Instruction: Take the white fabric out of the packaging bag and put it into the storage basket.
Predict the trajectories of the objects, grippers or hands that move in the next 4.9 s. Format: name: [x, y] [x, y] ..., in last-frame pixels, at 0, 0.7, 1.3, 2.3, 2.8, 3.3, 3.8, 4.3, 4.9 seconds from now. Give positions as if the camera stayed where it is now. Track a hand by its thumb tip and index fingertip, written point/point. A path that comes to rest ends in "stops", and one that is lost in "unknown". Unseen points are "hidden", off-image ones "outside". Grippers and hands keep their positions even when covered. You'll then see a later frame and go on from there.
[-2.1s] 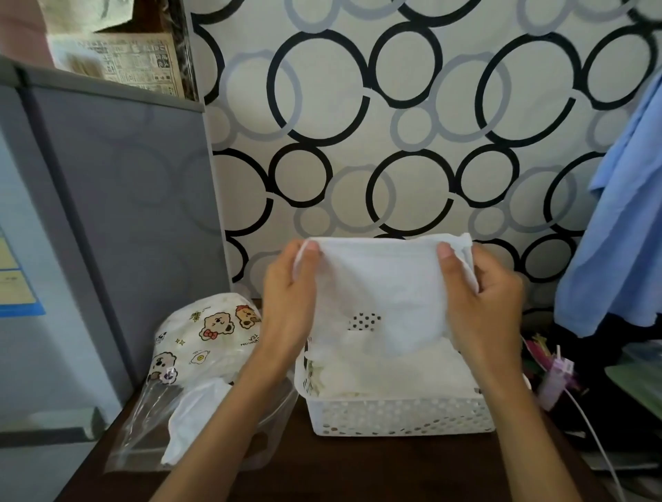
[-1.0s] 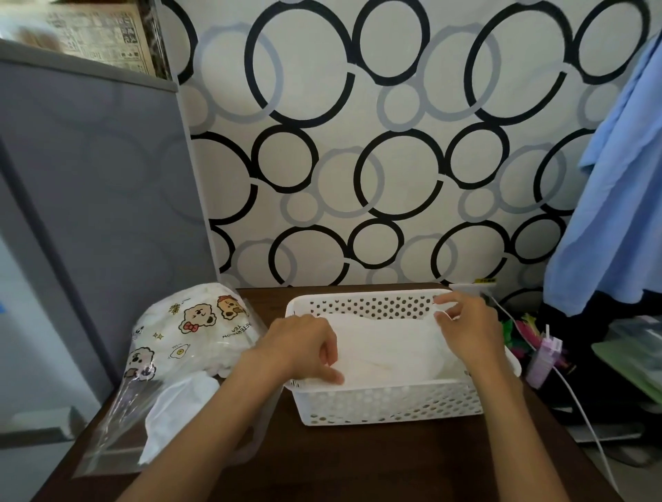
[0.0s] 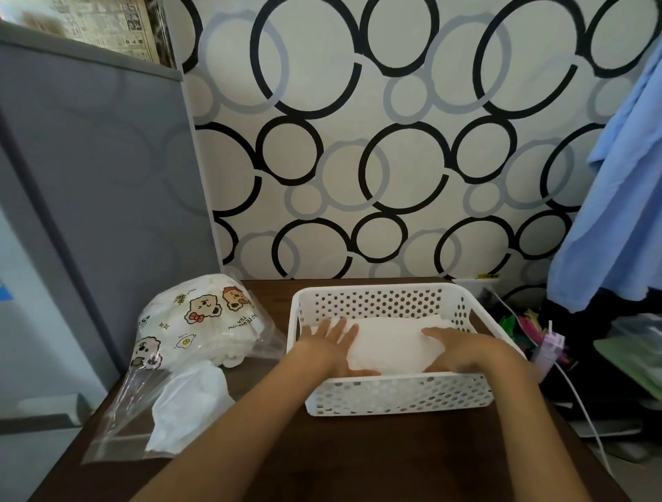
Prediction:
clear plastic bag with cartoon bears: [184, 347] [205, 359] [179, 377] [178, 360] stops
white fabric glove: [189, 404] [189, 404] [249, 362] [293, 350] [323, 328] [376, 297] [319, 253] [390, 335] [398, 339]
bundle of white fabric gloves: [197, 323] [210, 320] [200, 340] [189, 324] stops
left hand: [372, 372]/[356, 321] [191, 351]/[192, 345] [215, 309]/[240, 306] [323, 314]/[309, 285] [307, 285]/[319, 311] [343, 248]/[367, 265] [239, 190]/[253, 208] [369, 290]/[354, 293] [378, 368]/[378, 314]
right hand: [417, 372]/[420, 325] [236, 363]/[236, 354] [276, 317]/[257, 314] [329, 266]/[337, 259] [376, 254]/[397, 293] [435, 252]/[420, 248] [366, 231]/[349, 235] [446, 295]/[441, 301] [414, 344]/[410, 306]

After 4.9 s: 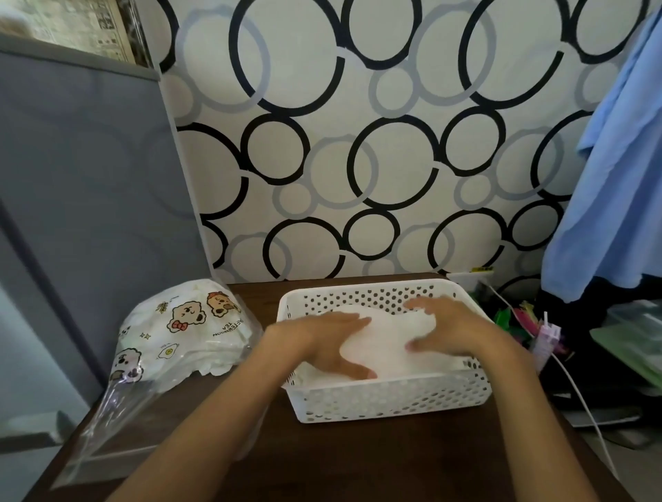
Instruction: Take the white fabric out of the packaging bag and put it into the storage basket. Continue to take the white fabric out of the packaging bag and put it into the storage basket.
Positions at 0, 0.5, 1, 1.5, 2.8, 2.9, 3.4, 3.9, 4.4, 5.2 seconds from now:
clear plastic bag with cartoon bears: [165, 367] [195, 369] [124, 469] [153, 451] [190, 481] outside [162, 439] [164, 432] [179, 372] [174, 348]
bundle of white fabric gloves: [181, 331] [189, 332] [123, 413] [150, 400] [171, 428] [132, 453] [164, 437] [166, 427] [169, 429] [185, 421]
left hand: [370, 370]/[369, 314] [212, 378]/[203, 303] [114, 376]/[113, 407] [144, 322]/[153, 335] [145, 369]/[135, 350] [152, 383]/[138, 352] [125, 360]/[114, 407] [127, 359]/[111, 412] [117, 314]/[124, 340] [153, 411]/[192, 340]
right hand: [406, 344]/[401, 304] [330, 329]/[326, 297] [196, 492]/[175, 473] [219, 369]/[229, 376] [192, 464]/[178, 474] outside [156, 470]/[209, 395] [138, 469]/[196, 390] [167, 485]/[185, 461] [192, 449]/[198, 446]

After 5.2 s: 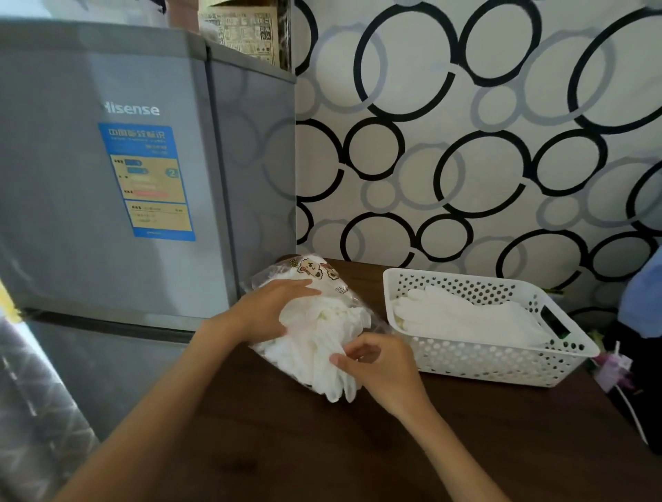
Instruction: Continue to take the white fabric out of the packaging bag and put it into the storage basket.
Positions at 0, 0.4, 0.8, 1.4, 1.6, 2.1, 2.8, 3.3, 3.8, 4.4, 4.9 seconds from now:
clear plastic bag with cartoon bears: [310, 290] [309, 288] [307, 288] [307, 284] [309, 275] [317, 299] [297, 299] stops
white fabric glove: hidden hidden [348, 342] [348, 332] [318, 330] [289, 332] [285, 324] [311, 254] [384, 257] [461, 287] [505, 257]
bundle of white fabric gloves: [319, 340] [322, 342] [316, 342] [319, 346] [303, 329] stops
left hand: [292, 330]/[321, 288] [343, 350]/[345, 294] [310, 341]/[334, 306] [317, 336]/[332, 302] [341, 332]/[336, 291] [296, 281]/[299, 293] [295, 365]/[279, 344] [287, 361]/[281, 328] [352, 254]/[361, 247] [437, 287]/[432, 273] [426, 231]/[434, 231]
right hand: [331, 355]/[336, 354] [341, 370]/[345, 356] [344, 340]/[341, 351] [359, 297]/[355, 306] [325, 295]/[322, 296] [326, 347]/[329, 319] [301, 299]/[301, 283] [359, 206]/[362, 200] [436, 267]/[415, 243] [500, 245]/[490, 241] [546, 203]/[537, 207]

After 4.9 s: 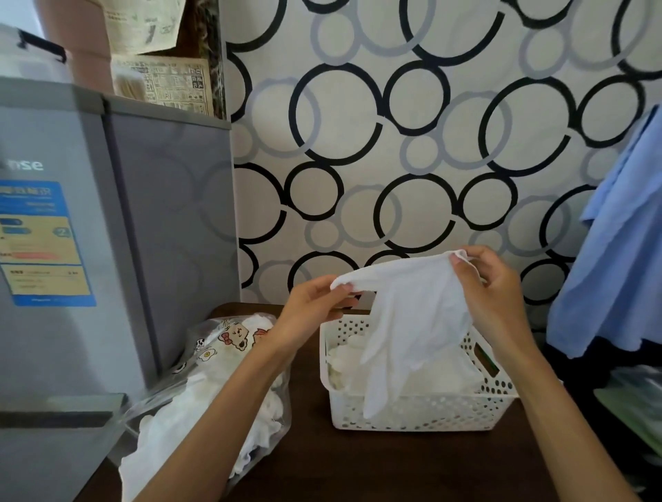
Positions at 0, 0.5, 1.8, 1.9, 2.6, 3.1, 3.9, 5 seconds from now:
clear plastic bag with cartoon bears: [217, 357] [217, 357] [217, 357] [217, 357] [217, 357] [217, 357] [217, 357] [237, 358]
white fabric glove: [414, 316] [376, 275] [410, 362] [413, 362] [383, 386] stops
white fabric glove: hidden hidden hidden hidden hidden [200, 448] [221, 452] [248, 433]
bundle of white fabric gloves: [202, 404] [202, 404] [202, 404] [202, 404] [202, 404] [202, 404] [202, 404] [222, 420]
left hand: [350, 282]/[360, 280] [294, 248]/[306, 241] [390, 370]/[391, 339] [389, 380]/[385, 333] [315, 329]/[334, 317] [214, 409]/[203, 377] outside/[215, 470] [229, 442]/[218, 417]
right hand: [456, 251]/[448, 255] [422, 231]/[414, 233] [452, 332]/[445, 322] [448, 332]/[436, 327] [412, 360]/[402, 337] [255, 416]/[241, 383] [239, 458]/[224, 471] [269, 421]/[264, 416]

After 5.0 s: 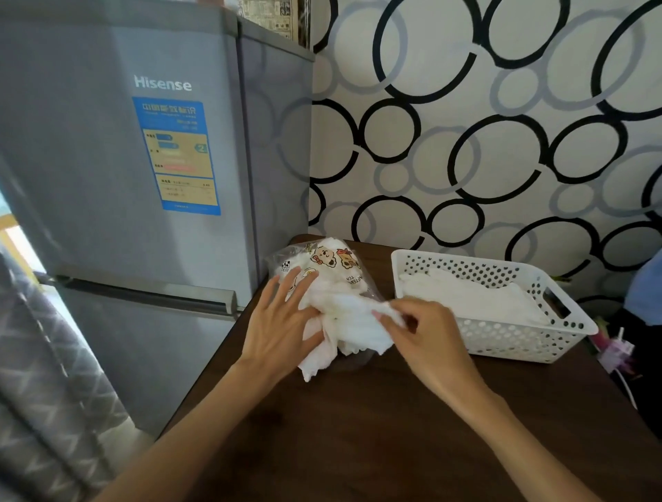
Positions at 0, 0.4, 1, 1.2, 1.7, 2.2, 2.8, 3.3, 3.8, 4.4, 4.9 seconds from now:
clear plastic bag with cartoon bears: [323, 274] [324, 271] [306, 280] [306, 280] [306, 280] [306, 280] [306, 280] [316, 281] [328, 259] [328, 254] [330, 252]
white fabric glove: [354, 319] [432, 290] [488, 264] [515, 242] [480, 199] [471, 297] [475, 298] [473, 293] stops
white fabric glove: hidden hidden hidden hidden hidden hidden hidden [331, 320] [347, 301] [352, 297] [368, 288]
bundle of white fabric gloves: [319, 316] [331, 310] [352, 294] [352, 294] [352, 294] [352, 294] [352, 294] [346, 296] [331, 283] [323, 285] [334, 286]
left hand: [324, 333]/[314, 314] [324, 332]/[312, 310] [471, 245]/[464, 257] [464, 208]/[466, 237] [423, 153]/[429, 172] [456, 257]/[442, 257] [456, 316]/[452, 278] [325, 283]/[322, 264] [331, 260]/[321, 260] [334, 311]/[355, 246] [341, 303]/[351, 280]
right hand: [373, 311]/[366, 308] [463, 239]/[458, 247] [498, 202]/[497, 209] [544, 193]/[530, 197] [513, 174]/[495, 183] [520, 276]/[513, 286] [491, 298]/[493, 275] [384, 302]/[372, 275] [365, 270]/[348, 252] [347, 275]/[348, 273] [352, 292]/[360, 286]

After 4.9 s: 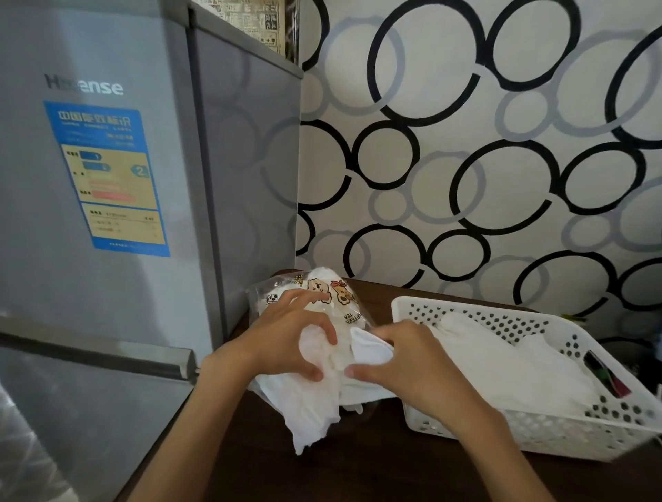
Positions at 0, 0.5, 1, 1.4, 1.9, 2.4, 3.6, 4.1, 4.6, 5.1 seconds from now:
clear plastic bag with cartoon bears: [316, 300] [313, 301] [310, 314] stops
white fabric glove: [364, 364] [409, 332] [496, 357] [467, 374] [540, 362] [556, 313] [491, 377] [499, 380] [497, 379] [480, 369]
bundle of white fabric gloves: [316, 362] [317, 365] [364, 359] stops
left hand: [327, 374]/[340, 341] [324, 373]/[336, 338] [409, 338]/[402, 332] [407, 344]/[400, 319] [517, 296]/[529, 315] [458, 283]/[469, 301] [462, 288]/[460, 271] [475, 400]/[465, 359] [480, 391]/[473, 332] [419, 342]/[425, 316]
right hand: [342, 365]/[353, 354] [412, 281]/[420, 295] [523, 313]/[513, 312] [505, 399]/[497, 402] [545, 333]/[524, 324] [638, 253]/[616, 287] [569, 344]/[573, 349] [546, 419]/[525, 358] [535, 425]/[515, 358] [523, 381]/[510, 336]

